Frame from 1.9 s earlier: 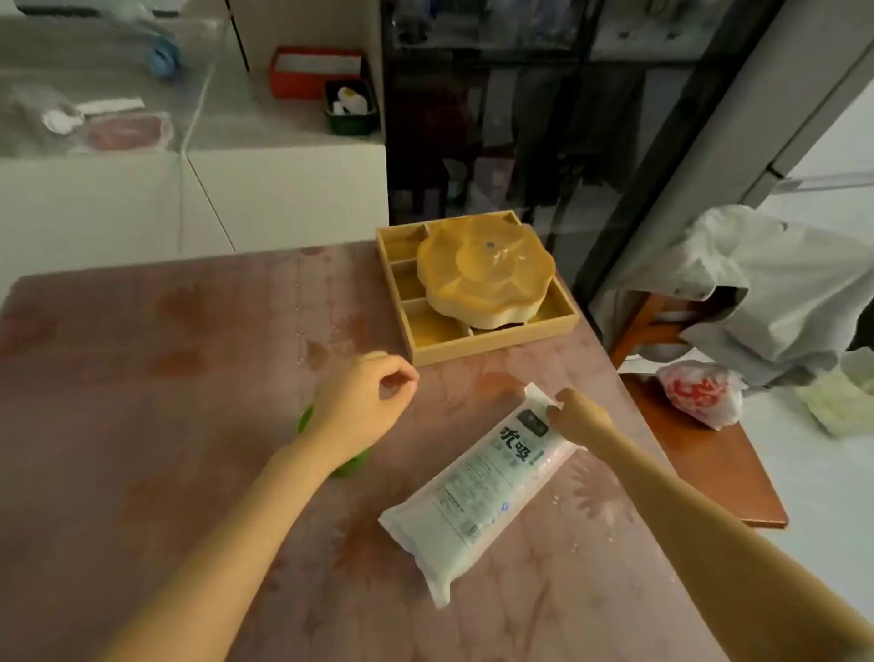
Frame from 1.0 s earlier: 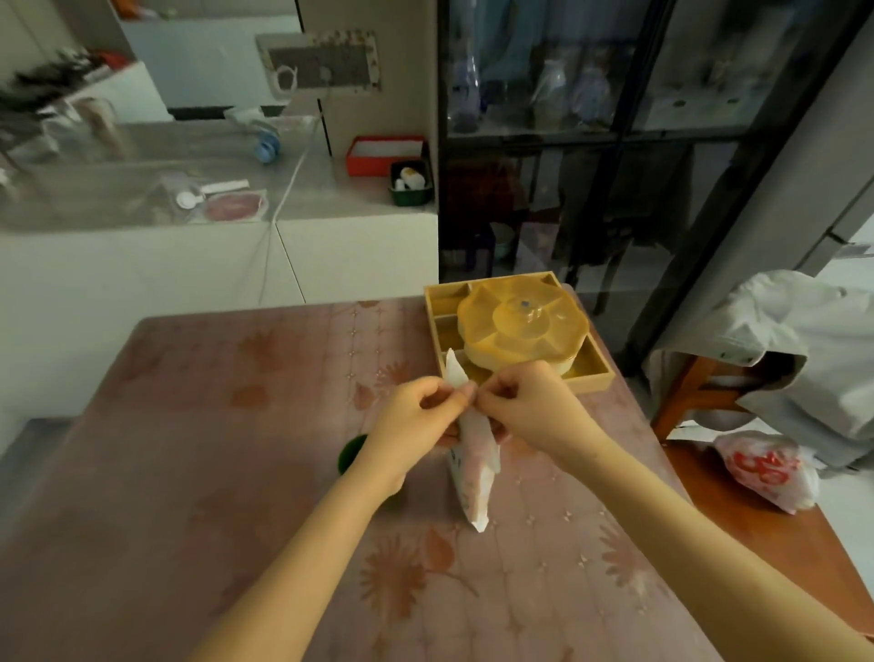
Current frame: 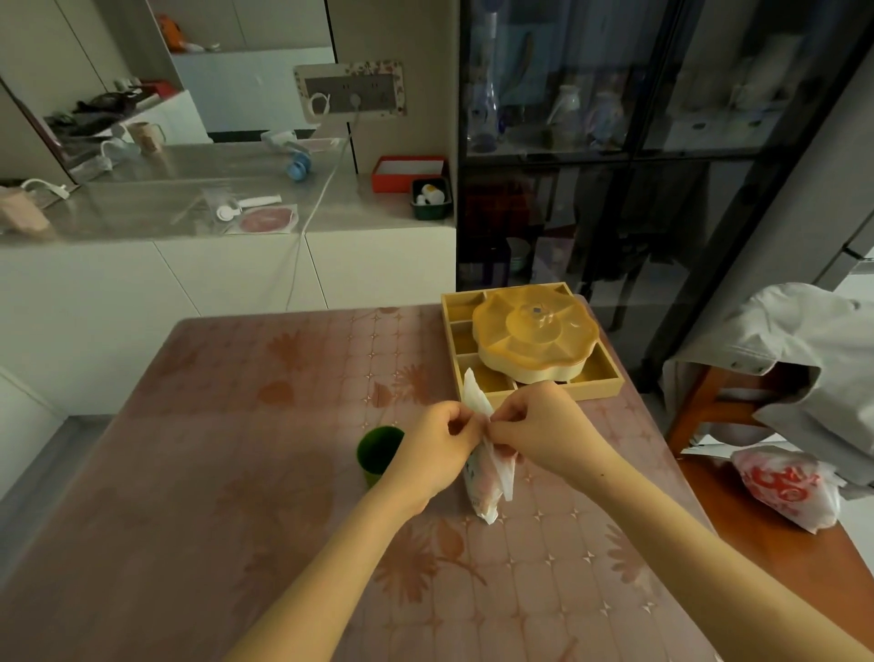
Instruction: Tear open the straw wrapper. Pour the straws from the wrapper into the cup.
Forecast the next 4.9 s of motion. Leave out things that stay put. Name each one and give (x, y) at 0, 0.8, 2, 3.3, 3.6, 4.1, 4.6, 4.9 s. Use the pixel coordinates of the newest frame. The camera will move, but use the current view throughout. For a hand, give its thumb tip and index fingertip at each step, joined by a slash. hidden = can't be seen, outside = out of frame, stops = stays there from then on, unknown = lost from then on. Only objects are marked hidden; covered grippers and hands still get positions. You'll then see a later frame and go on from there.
white plastic straw wrapper: (488, 460) (492, 462) (285, 440) (259, 407) (258, 351) (245, 374) (224, 358) (245, 357)
left hand: (483, 410)/(488, 420) (468, 423)/(453, 435) (353, 405)/(334, 336) (361, 428)/(394, 369) (369, 410)/(407, 373) (354, 401)/(396, 357) (343, 407)/(374, 374) (364, 425)/(432, 376)
right hand: (487, 423)/(486, 438) (539, 389)/(542, 392) (419, 443)/(410, 426) (420, 406)/(403, 416) (422, 408)/(392, 412) (420, 393)/(393, 407) (411, 397)/(379, 412) (365, 418)/(353, 440)

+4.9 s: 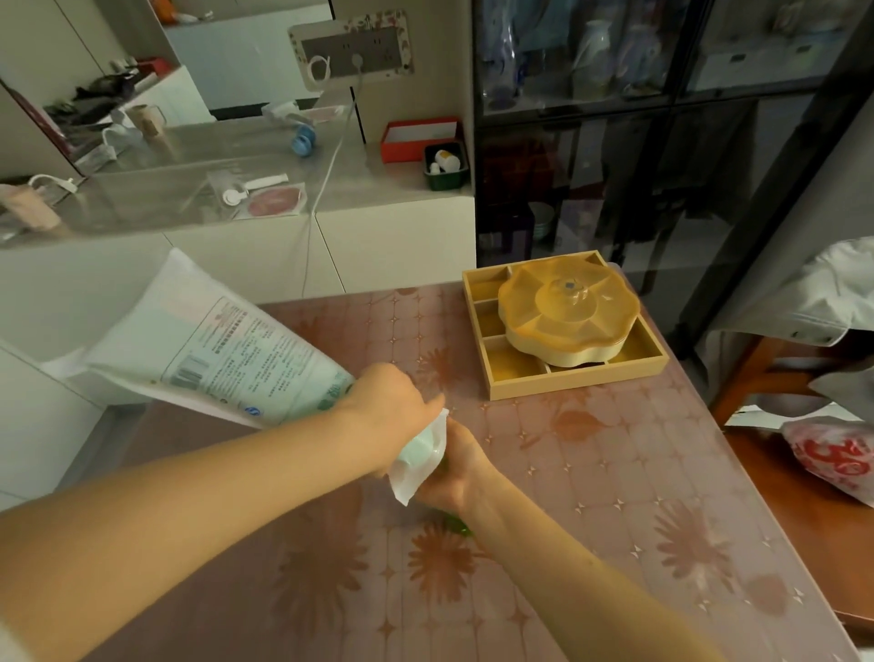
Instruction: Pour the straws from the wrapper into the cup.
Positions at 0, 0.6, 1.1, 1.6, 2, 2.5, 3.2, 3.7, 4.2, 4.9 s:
white plastic straw wrapper: (257, 366) (223, 407) (309, 432) (330, 489) (333, 502) (329, 517) (274, 530) (284, 516) (303, 496) (228, 408)
small bunch of pink, yellow and green straws: hidden hidden (501, 367) (507, 380) (512, 341) (543, 343) (427, 397) (422, 446) (462, 459) (462, 459)
left hand: (390, 431)/(462, 374) (372, 420)/(451, 368) (392, 437)/(456, 345) (412, 465)/(455, 354) (418, 456)/(436, 368) (415, 472)/(421, 376) (336, 485)/(324, 407) (358, 479)/(344, 398) (378, 448)/(364, 362) (332, 381)/(331, 275)
right hand: (391, 420)/(379, 441) (439, 398)/(415, 392) (442, 401)/(443, 373) (447, 394)/(443, 387) (510, 336)/(498, 329) (577, 299)/(559, 320) (504, 328)/(510, 379) (445, 413)/(457, 397) (504, 318)/(517, 306) (435, 267)/(435, 249)

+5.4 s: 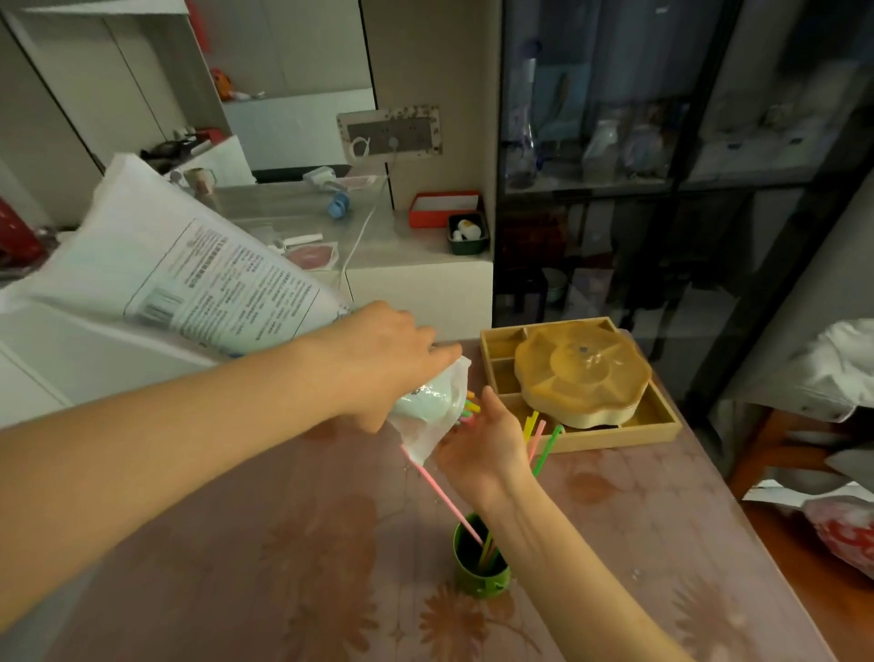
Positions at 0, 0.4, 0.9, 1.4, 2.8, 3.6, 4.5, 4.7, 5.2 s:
white plastic straw wrapper: (232, 298) (254, 390) (321, 480) (299, 556) (289, 603) (310, 614) (317, 620) (315, 622) (306, 622)
bunch of green, blue, purple and orange straws: (467, 407) (482, 392) (510, 394) (618, 386) (496, 486) (495, 503) (502, 497) (505, 498) (510, 503)
few green straws: hidden hidden hidden hidden hidden (435, 589) (425, 626) stops
single orange straw: hidden hidden hidden hidden (457, 579) (436, 572) outside stops
left hand: (394, 384)/(476, 328) (385, 395)/(452, 328) (419, 459)/(430, 370) (386, 523)/(372, 432) (378, 559)/(359, 478) (392, 571)/(374, 490) (401, 583)/(389, 499) (400, 583)/(387, 502) (385, 581)/(375, 499)
right hand: (480, 386)/(438, 388) (521, 361)/(465, 368) (533, 343)/(494, 349) (745, 283)/(717, 322) (480, 401)/(491, 438) (490, 431)/(498, 438) (499, 429)/(500, 430) (497, 438)/(498, 442) (475, 455)/(495, 453)

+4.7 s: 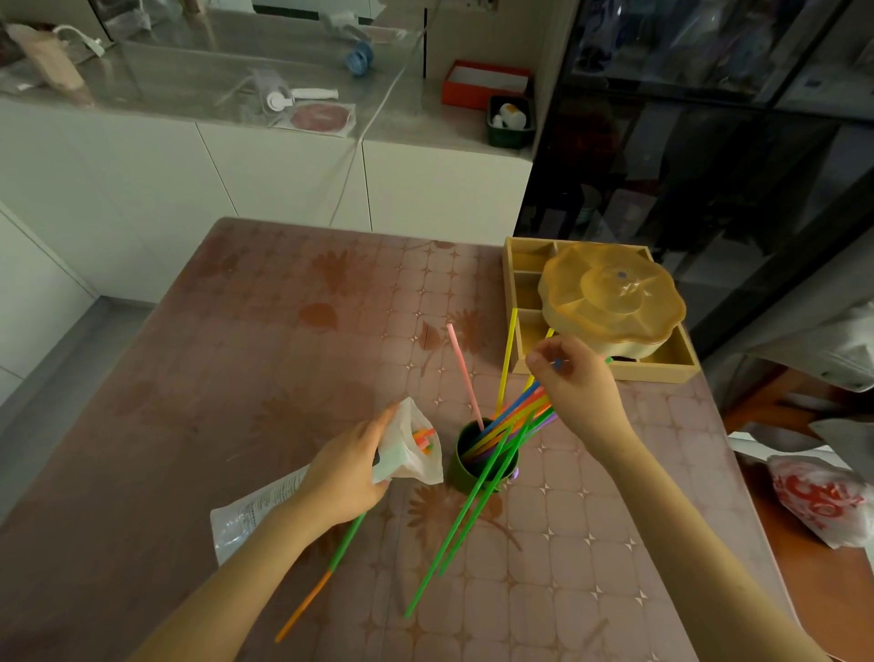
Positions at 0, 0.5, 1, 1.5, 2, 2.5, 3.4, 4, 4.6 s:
white plastic straw wrapper: (311, 497) (302, 495) (303, 491) (286, 482) (242, 465) (233, 460) (294, 435) (292, 438) (275, 436)
few green straws: (462, 521) (462, 521) (462, 521) (462, 521) (349, 507) (359, 499) (523, 375) (489, 413) (489, 413)
single orange straw: (330, 573) (330, 573) (330, 573) (330, 573) (330, 573) (367, 584) (392, 526) stops
left hand: (398, 474)/(394, 397) (383, 469)/(381, 392) (381, 465)/(377, 391) (362, 457)/(355, 376) (321, 432)/(307, 354) (313, 429)/(301, 348) (370, 403)/(357, 324) (369, 406)/(356, 329) (352, 410)/(339, 336)
right hand: (530, 350)/(530, 356) (503, 365)/(523, 366) (563, 339)/(572, 370) (435, 490)/(435, 522) (354, 484)/(384, 503) (375, 489)/(378, 486) (502, 385)/(517, 401) (513, 403)/(550, 384) (402, 482)/(411, 483)

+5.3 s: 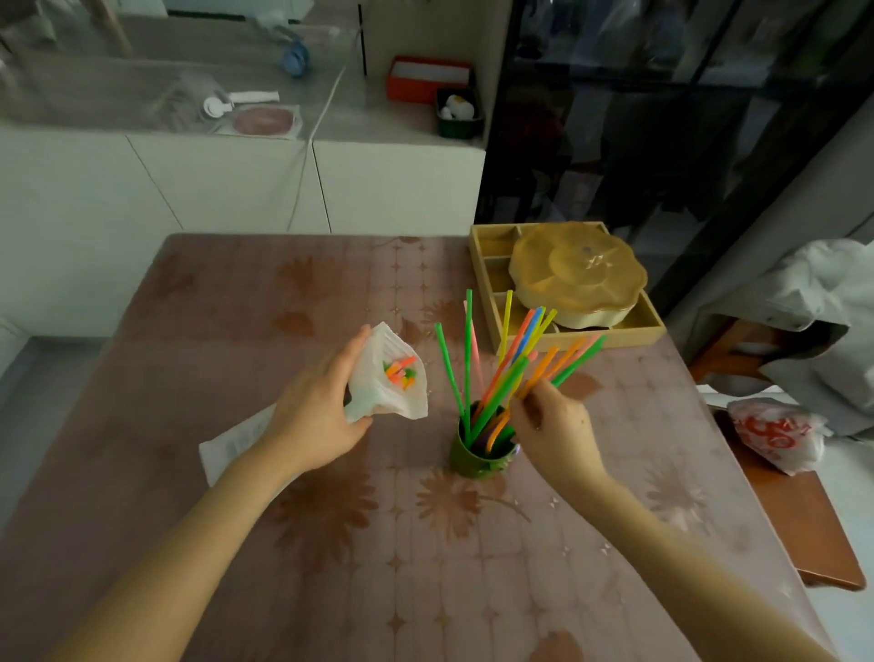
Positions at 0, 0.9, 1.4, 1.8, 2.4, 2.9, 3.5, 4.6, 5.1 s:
white plastic straw wrapper: (300, 426) (283, 219) (340, 392) (383, 464) (388, 468) (311, 482) (311, 477) (287, 250) (280, 265)
bunch of orange, pink and green straws: hidden (571, 376) (571, 317) (599, 335) (695, 306) (755, 288) (539, 379) (580, 424) (580, 424)
left hand: (378, 412)/(366, 320) (459, 326)/(560, 258) (448, 369)/(473, 264) (482, 402)/(481, 299) (471, 420)/(441, 324) (386, 426)/(358, 339) (388, 420)/(351, 337) (428, 300)/(545, 237) (441, 293)/(533, 219)
right hand: (516, 400)/(526, 416) (518, 314)/(468, 319) (589, 303)/(489, 310) (567, 270)/(520, 284) (801, 136)/(771, 202) outside/(854, 176) (513, 270)/(521, 318) (533, 286)/(483, 279) (548, 284)/(506, 281)

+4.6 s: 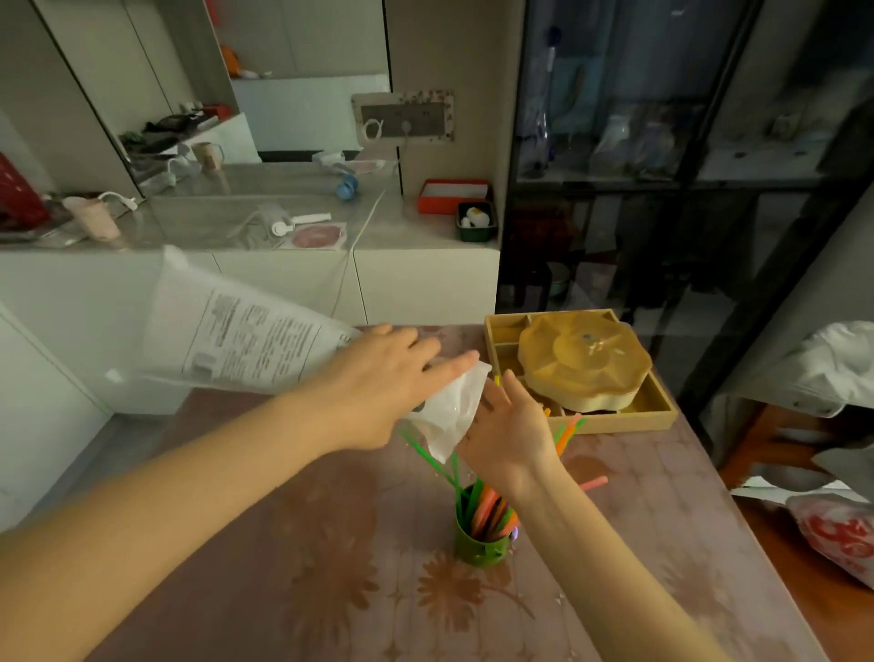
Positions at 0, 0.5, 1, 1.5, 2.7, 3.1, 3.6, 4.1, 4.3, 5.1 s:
white plastic straw wrapper: (294, 352) (287, 363) (362, 525) (374, 551) (319, 560) (292, 557) (268, 546) (293, 551) (297, 554) (311, 522)
thick bunch of pink, green and yellow straws: hidden (505, 395) (488, 390) (497, 407) (642, 371) (626, 383) (612, 380) (503, 418) (505, 453) (498, 481)
left hand: (406, 388)/(492, 338) (414, 382)/(487, 323) (452, 487)/(454, 388) (453, 511)/(454, 422) (391, 510)/(381, 415) (364, 499)/(346, 413) (332, 486)/(310, 413) (354, 491)/(331, 416) (359, 495)/(339, 418) (376, 465)/(354, 385)
right hand: (503, 374)/(459, 368) (514, 373)/(477, 371) (501, 374)/(461, 377) (489, 374)/(476, 370) (748, 249)/(732, 294) (696, 261)/(693, 304) (677, 241)/(678, 285) (491, 345)/(502, 368) (505, 381)/(516, 409) (468, 406)/(458, 410)

